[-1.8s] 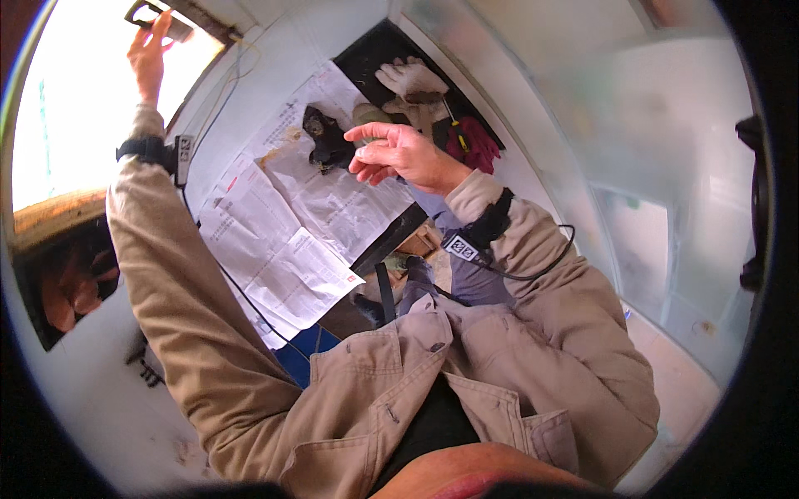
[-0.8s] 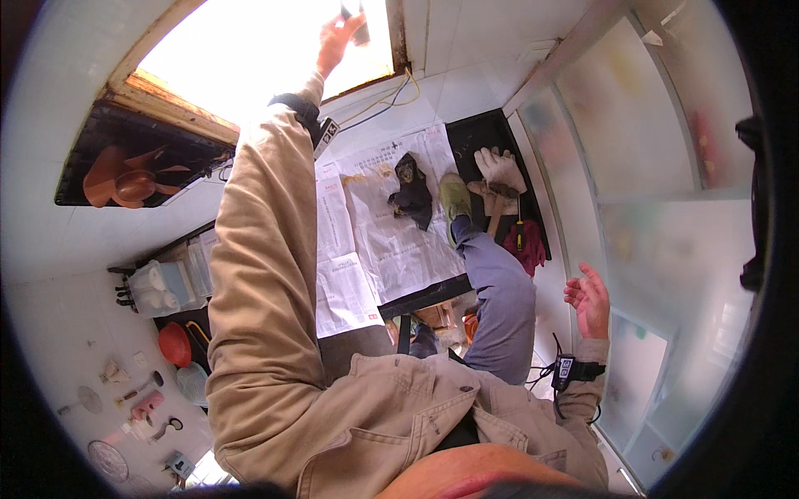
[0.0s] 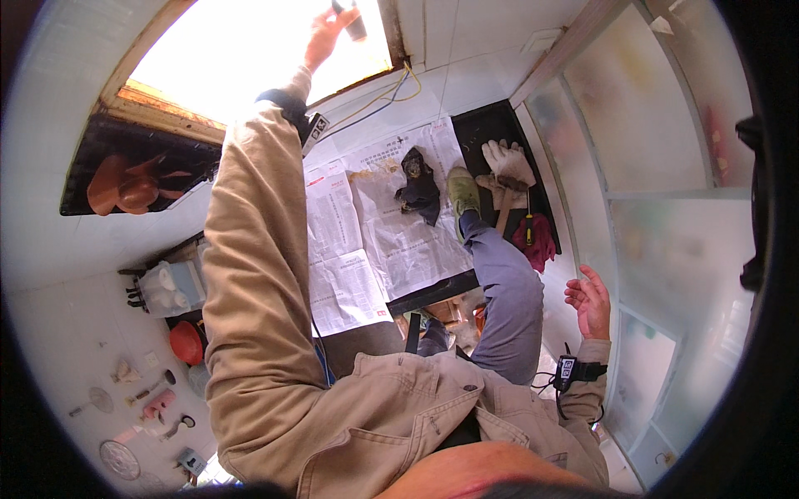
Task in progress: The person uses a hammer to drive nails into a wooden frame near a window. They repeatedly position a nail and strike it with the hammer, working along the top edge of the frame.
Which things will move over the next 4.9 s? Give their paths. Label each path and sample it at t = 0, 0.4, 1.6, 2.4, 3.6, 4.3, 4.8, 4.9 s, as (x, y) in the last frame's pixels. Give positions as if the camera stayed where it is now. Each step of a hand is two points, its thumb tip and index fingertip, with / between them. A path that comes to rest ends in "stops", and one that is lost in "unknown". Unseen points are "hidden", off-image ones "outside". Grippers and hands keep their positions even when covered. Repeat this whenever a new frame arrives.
flat dark metal blade with slot: (351, 19) (352, 34) (343, 14) (318, 18) (278, 82) (302, 44) (351, 17) (353, 21)
claw hammer with dark handle: hidden hidden hidden hidden (551, 383) (606, 309) (511, 170) (501, 164)
left hand: (352, 12)/(350, 12) (347, 15)/(346, 15) (342, 7)/(342, 10) (314, 14)/(315, 10) (282, 85)/(287, 72) (311, 49)/(311, 46) (363, 19)/(363, 19) (363, 20)/(364, 19)
right hand: (585, 280)/(581, 266) (580, 286)/(576, 273) (580, 280)/(576, 269) (584, 268)/(579, 256) (552, 395)/(571, 385) (591, 324)/(586, 319) (529, 212)/(512, 192) (516, 205)/(499, 182)

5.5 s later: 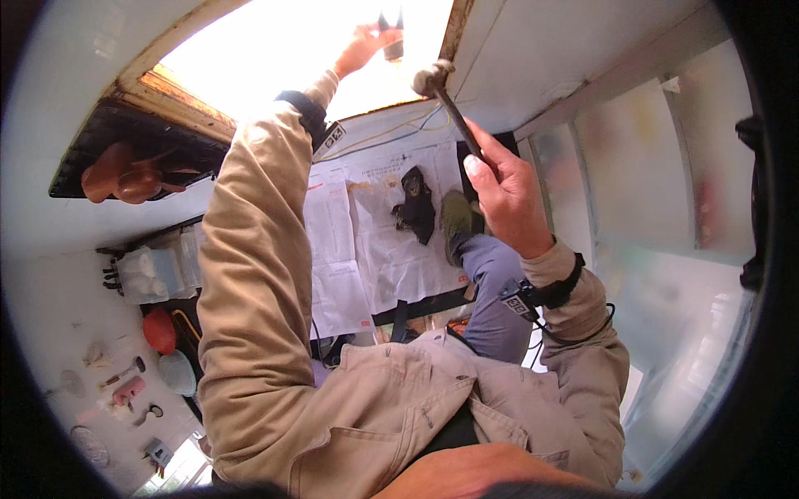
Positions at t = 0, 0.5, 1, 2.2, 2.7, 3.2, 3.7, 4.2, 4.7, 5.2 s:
flat dark metal blade with slot: (392, 35) (398, 27) (399, 29) (397, 18) (401, 27) stops
claw hammer with dark handle: (456, 120) (411, 16) (422, 13) (440, 13) (437, 19) (433, 19) outside (413, 8) (414, 19) (403, 21)
left hand: (400, 35)/(401, 34) (408, 33)/(409, 32) (410, 33)/(411, 33) (405, 22)/(405, 22) (411, 28)/(410, 28) (413, 29)/(411, 29) (415, 30)/(415, 29) stops
right hand: (474, 162)/(464, 124) (433, 51)/(424, 18) (439, 40)/(431, 15) (456, 51)/(448, 23) (456, 55)/(445, 27) (453, 54)/(444, 27) (432, 39)/(425, 17) (420, 39)/(420, 21) (420, 35)/(417, 11) (415, 45)/(414, 26)

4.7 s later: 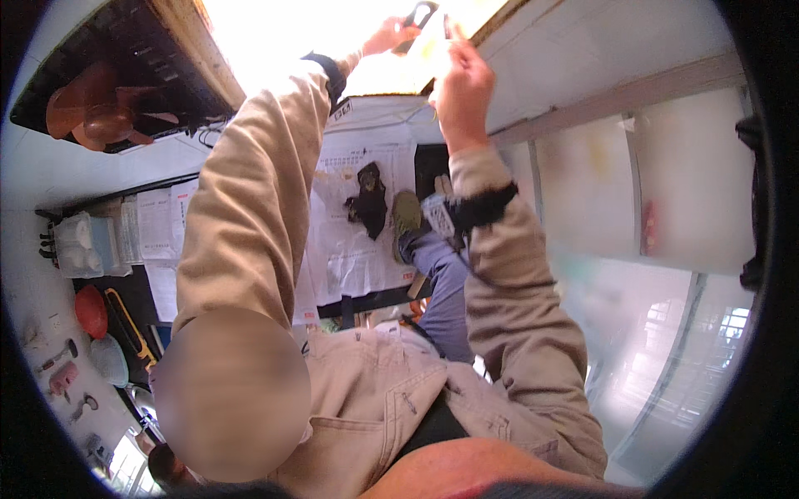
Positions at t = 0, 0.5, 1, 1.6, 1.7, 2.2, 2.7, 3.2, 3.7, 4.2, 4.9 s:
flat dark metal blade with slot: (413, 27) (411, 29) (414, 26) (408, 27) (406, 19) (410, 31) (411, 28) (411, 30) (410, 32) (408, 32) (366, 5)
claw hammer with dark handle: (447, 25) (433, 24) (448, 16) (469, 29) (469, 33) (467, 34) (474, 24) (467, 20) (458, 30) (446, 34) (519, 127)
left hand: (423, 31)/(420, 32) (424, 32)/(423, 33) (422, 34)/(421, 33) (415, 30)/(414, 28) (413, 24)/(412, 23) (415, 31)/(415, 31) (422, 34)/(419, 32) (419, 36)/(419, 34) (421, 32)/(419, 31) (413, 34)/(413, 31) (371, 1)/outside
right hand: (450, 41)/(449, 19) (440, 48)/(439, 31) (459, 46)/(456, 25) (476, 62)/(470, 39) (477, 64)/(472, 41) (474, 64)/(471, 39) (470, 52)/(468, 28) (464, 47)/(459, 26) (462, 47)/(461, 23) (459, 46)/(455, 26) (535, 162)/(525, 137)

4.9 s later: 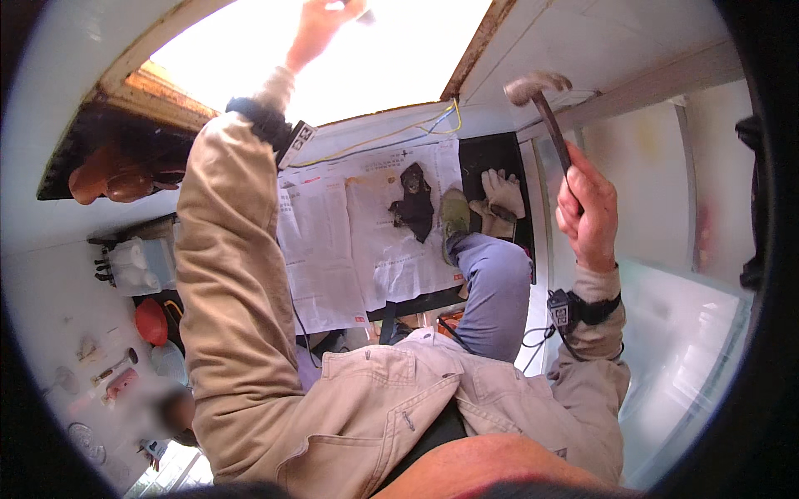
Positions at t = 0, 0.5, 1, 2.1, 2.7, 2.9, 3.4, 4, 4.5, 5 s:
flat dark metal blade with slot: (357, 9) (337, 1) (380, 27) (400, 32) stops
claw hammer with dark handle: (552, 128) (541, 140) (538, 145) (522, 146) (507, 147) (505, 150) (502, 151) (497, 151) stops
left hand: (359, 3)/outside outside (394, 34)/(391, 35) (407, 38)/(405, 34) stops
right hand: (572, 173)/(561, 140) (559, 174)/(548, 148) (557, 181)/(548, 157) (545, 186)/(536, 160) (530, 191)/(521, 160) (528, 192)/(519, 162) (527, 192)/(516, 164) (523, 194)/(512, 164) stops

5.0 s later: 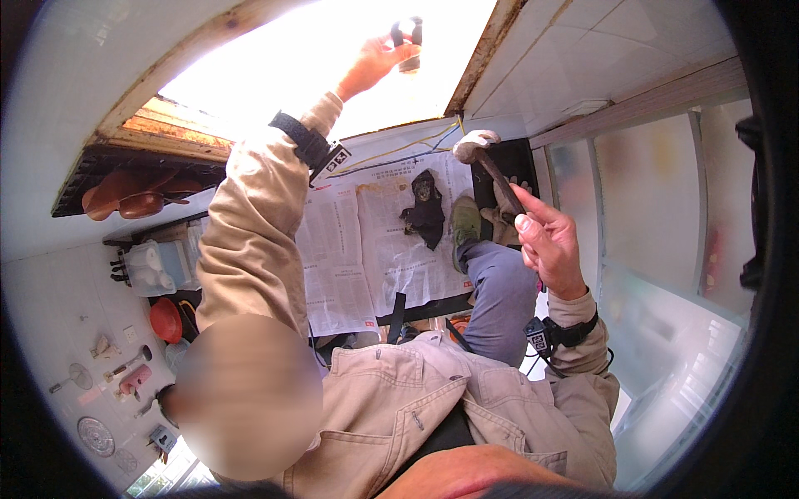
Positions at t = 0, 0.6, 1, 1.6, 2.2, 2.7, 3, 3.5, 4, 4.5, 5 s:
flat dark metal blade with slot: (408, 45) (408, 45) (408, 45) (408, 47) (411, 40) (411, 40) (413, 40) (409, 30) (412, 39) (414, 41) (398, 25)
claw hammer with dark handle: (497, 176) (494, 175) (494, 179) (490, 177) (434, 35) (424, 35) (435, 37) (447, 45) (453, 45) (432, 36) (489, 99)
left hand: (418, 50)/(417, 45) (418, 49)/(417, 45) (418, 51)/(417, 46) (418, 52)/(416, 47) (420, 50)/(421, 45) (418, 46)/(418, 42) (423, 44)/(421, 38) (414, 33)/(413, 29) (425, 41)/(423, 37) (426, 41)/(425, 39) (410, 31)/(409, 26)
right hand: (521, 221)/(513, 187) (518, 221)/(510, 188) (517, 225)/(510, 189) (515, 219)/(505, 185) (459, 78)/(454, 45) (448, 85)/(443, 55) (449, 81)/(440, 56) (466, 89)/(457, 62) (476, 87)/(466, 55) (452, 73)/(446, 48) (517, 152)/(502, 119)

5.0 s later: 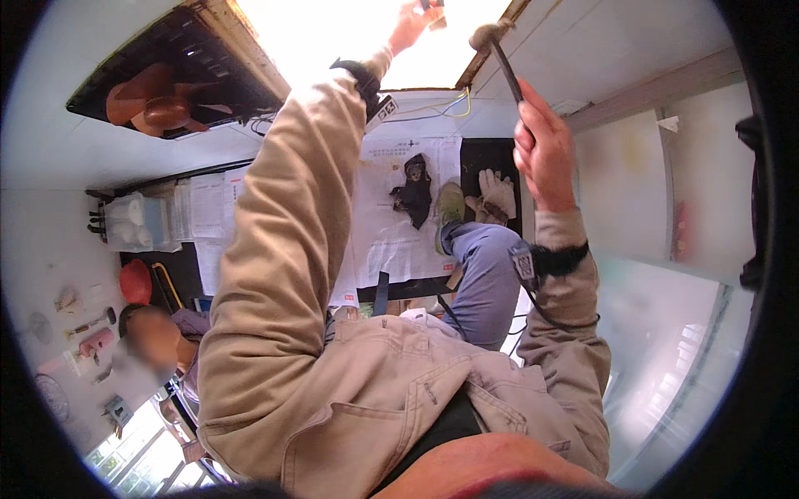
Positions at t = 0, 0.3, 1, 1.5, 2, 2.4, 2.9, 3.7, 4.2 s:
flat dark metal blade with slot: (434, 12) (377, 138) (287, 261) (339, 57) (380, 27) (386, 31) (386, 33) (398, 29) (408, 19)
claw hammer with dark handle: (506, 69) (532, 178) (474, 259) (499, 182) (518, 179) (519, 181) (487, 137) (428, 15) (476, 25)
left hand: (444, 18)/(442, 15) (393, 139)/(388, 131) (299, 259)/(297, 250) (358, 62)/(352, 60) (392, 33)/(386, 34) (400, 33)/(391, 39) (397, 34)/(388, 37) (408, 30)/(403, 32) (413, 23)/(409, 23)
right hand: (524, 107)/(512, 87) (520, 214)/(506, 194) (473, 293)/(464, 273) (500, 214)/(488, 199) (517, 210)/(507, 193) (519, 212)/(508, 194) (502, 172)/(489, 147) (449, 42)/(435, 22) (490, 54)/(477, 35)

